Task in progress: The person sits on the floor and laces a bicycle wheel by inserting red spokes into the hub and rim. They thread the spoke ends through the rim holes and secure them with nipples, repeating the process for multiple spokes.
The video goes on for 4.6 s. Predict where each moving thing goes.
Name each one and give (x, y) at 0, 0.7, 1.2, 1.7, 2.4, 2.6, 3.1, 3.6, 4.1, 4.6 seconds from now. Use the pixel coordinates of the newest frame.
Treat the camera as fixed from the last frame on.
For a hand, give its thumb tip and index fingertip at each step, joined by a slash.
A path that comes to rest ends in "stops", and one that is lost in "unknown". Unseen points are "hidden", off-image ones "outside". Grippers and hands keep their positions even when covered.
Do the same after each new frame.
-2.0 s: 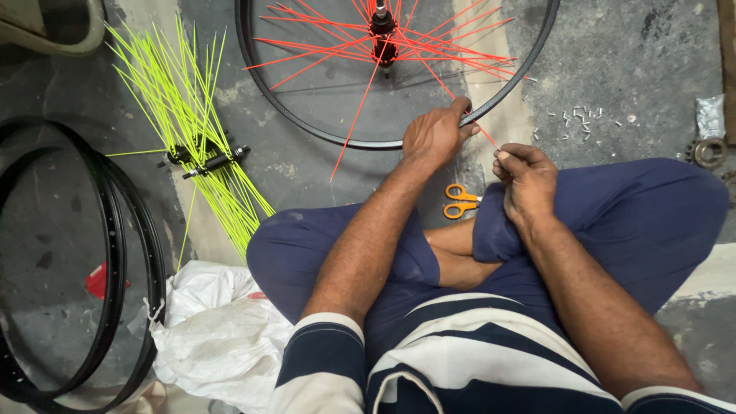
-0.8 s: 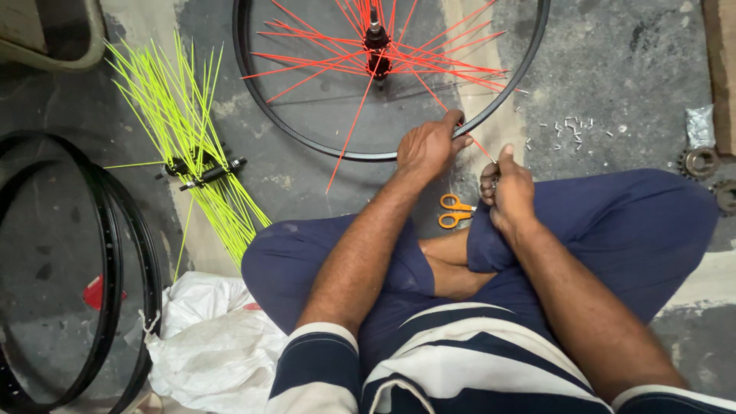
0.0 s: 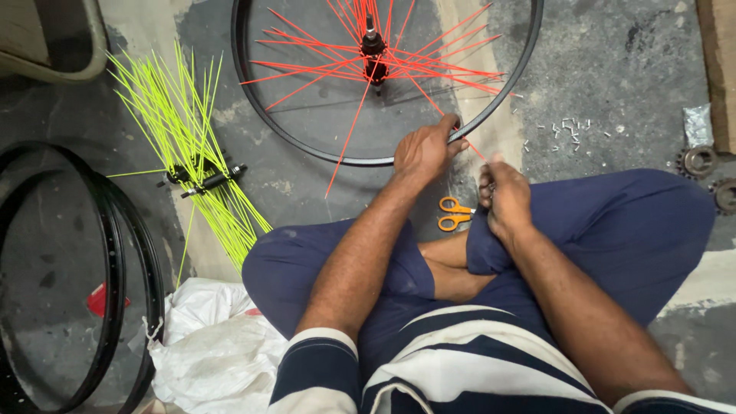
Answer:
bicycle wheel with red spokes: (374, 56) (373, 56) (382, 72) (390, 75) (388, 66) (387, 52) (381, 52) (382, 51) (378, 57) (383, 72)
handful of silver spoke nipples: (491, 189) hidden hidden hidden (507, 167) (506, 166) (503, 162) (502, 161) hidden hidden
left hand: (467, 144)/(453, 124) (477, 168)/(460, 126) (344, 107)/(337, 88) (312, 83)/(311, 76) (454, 166)/(450, 170) (450, 152)/(445, 158) (457, 155)/(452, 160) (456, 154)/(452, 157) (453, 155)/(450, 157) (450, 153)/(443, 155)
right hand: (493, 155)/(487, 172) (490, 142)/(483, 150) (494, 147)/(494, 155) (502, 156)/(504, 163) (506, 139)/(503, 147) (497, 141)/(499, 147) (498, 138)/(501, 143) (496, 134)/(496, 138) (485, 131)/(486, 136) (485, 118)/(482, 119)

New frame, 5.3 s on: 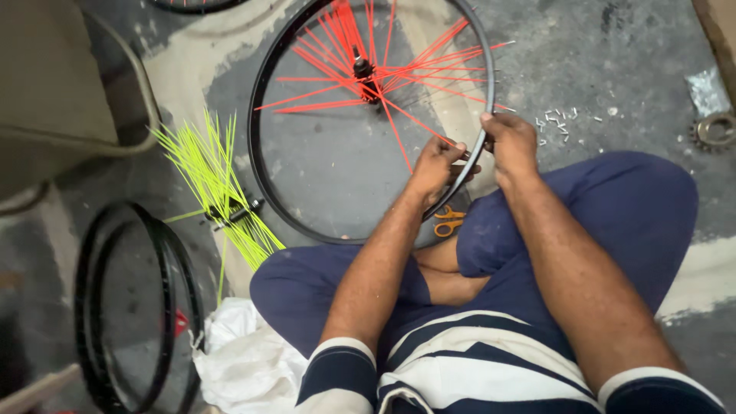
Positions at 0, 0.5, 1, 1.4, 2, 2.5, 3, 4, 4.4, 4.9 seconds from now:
bicycle wheel with red spokes: (367, 79) (365, 62) (376, 65) (378, 63) (371, 71) (370, 71) (369, 69) (367, 70) (358, 70) (372, 72)
handful of silver spoke nipples: hidden hidden hidden (519, 170) (511, 175) (509, 175) hidden hidden (485, 168) (514, 138)
left hand: (463, 145)/(460, 147) (476, 132)/(464, 135) (482, 133)/(471, 136) (488, 135)/(480, 138) (475, 131)/(478, 139) (474, 131)/(477, 139) (472, 131)/(475, 138) (470, 128)/(474, 136) (458, 121)/(464, 132) (468, 163)/(470, 161)
right hand: (485, 118)/(484, 122) (515, 145)/(516, 137) (516, 138)/(514, 141) (508, 144)/(508, 143) (498, 156)/(500, 147) (499, 153)/(501, 148) (503, 137)/(496, 159) (500, 136)/(496, 154) (487, 131)/(478, 144) (513, 101)/(506, 116)

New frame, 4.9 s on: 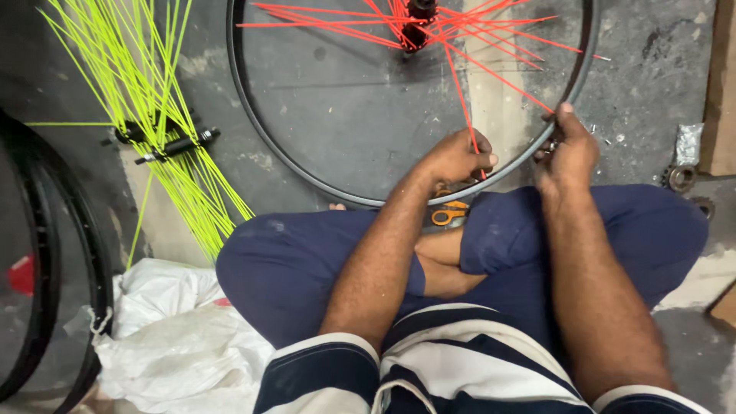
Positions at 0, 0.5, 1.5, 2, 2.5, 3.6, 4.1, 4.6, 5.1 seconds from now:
bicycle wheel with red spokes: (417, 23) (414, 31) (405, 24) stops
left hand: (494, 158)/(490, 155) (499, 143)/(488, 140) (510, 126)/(500, 129) (510, 136)/(505, 140) (509, 131)/(504, 136) stops
right hand: (565, 109)/(551, 121) (572, 111)/(558, 116) (569, 118)/(552, 122) (557, 129)/(556, 122) (535, 153)/(531, 153) (522, 160)/(524, 151) (527, 147)/(516, 161) stops

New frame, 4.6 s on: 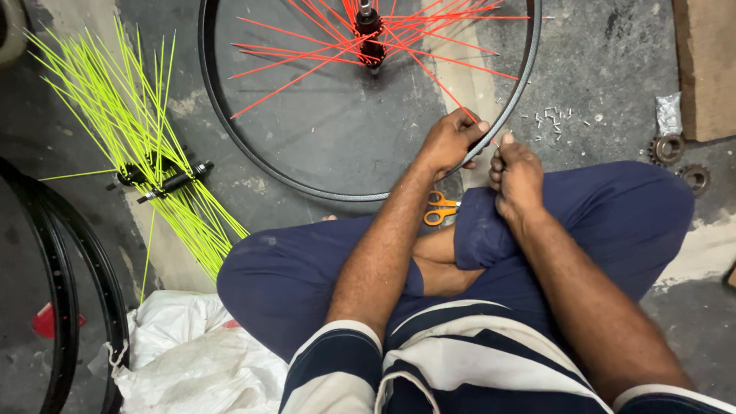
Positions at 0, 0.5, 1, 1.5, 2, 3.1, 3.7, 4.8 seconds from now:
bicycle wheel with red spokes: (369, 37) (370, 39) (367, 40) (369, 40) (370, 35) (367, 34) (362, 38) (343, 40)
left hand: (486, 126)/(482, 131) (486, 126)/(482, 132) (485, 128)/(479, 133) (486, 121)/(482, 128) (485, 123)/(480, 128) (483, 122)/(477, 128) (472, 118)/(464, 119) (316, 27)/(311, 28)
right hand: (510, 135)/(501, 155) (509, 136)/(501, 154) (509, 137)/(496, 155) (509, 133)/(500, 152) (507, 134)/(497, 153) (450, 168)/(455, 162) (486, 105)/(491, 112) (473, 120)/(483, 119)

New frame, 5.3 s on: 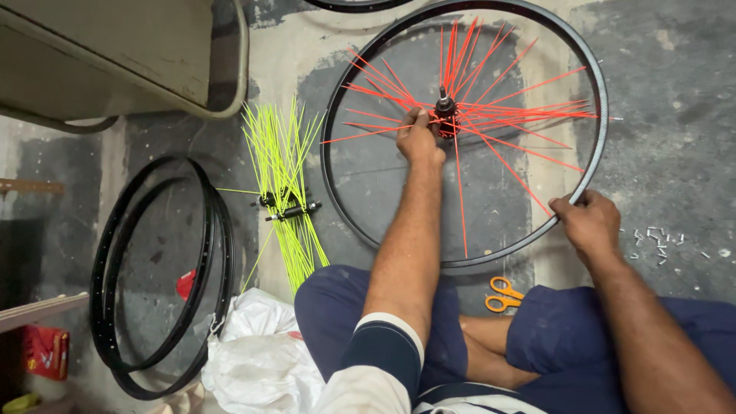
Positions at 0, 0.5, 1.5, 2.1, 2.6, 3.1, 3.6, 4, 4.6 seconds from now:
bicycle wheel with red spokes: (445, 116) (454, 114) (455, 118) (454, 119) (456, 118) (465, 117) (456, 120) stops
left hand: (423, 111)/(420, 109) (421, 114)/(430, 110) (398, 174)/(392, 175) (522, 222)/(524, 233) (532, 218)/(530, 224) (539, 220)/(534, 226) (533, 210)/(532, 219) stops
right hand: (555, 203)/(568, 207) (549, 209)/(564, 211) (556, 204)/(572, 206) (583, 174)/(585, 186) (619, 201)/(619, 188) (580, 229)/(582, 224) (551, 243)/(553, 237) (548, 240)/(549, 233) (555, 224)/(545, 240)

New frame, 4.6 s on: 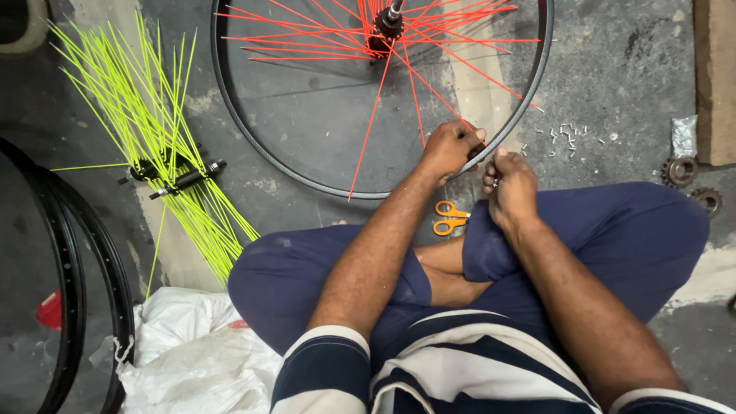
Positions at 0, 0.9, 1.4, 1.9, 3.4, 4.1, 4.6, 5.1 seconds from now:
handful of silver spoke nipples: (496, 182) (495, 171) (494, 165) (508, 165) (513, 155) (486, 193) (489, 191) (482, 190)
left hand: (484, 131)/(479, 143) (482, 129)/(480, 140) (473, 117)/(473, 127) (459, 163)/(451, 157) (468, 159)/(463, 153) (474, 143)/(463, 149) (470, 138)/(463, 146) (472, 137)/(461, 146)
right hand: (505, 144)/(496, 162) (509, 145)/(496, 164) (500, 144)/(488, 142) (507, 134)/(508, 141) (510, 130)/(515, 129) (490, 174)/(483, 172) (483, 169)/(487, 166) (480, 169)/(481, 166)

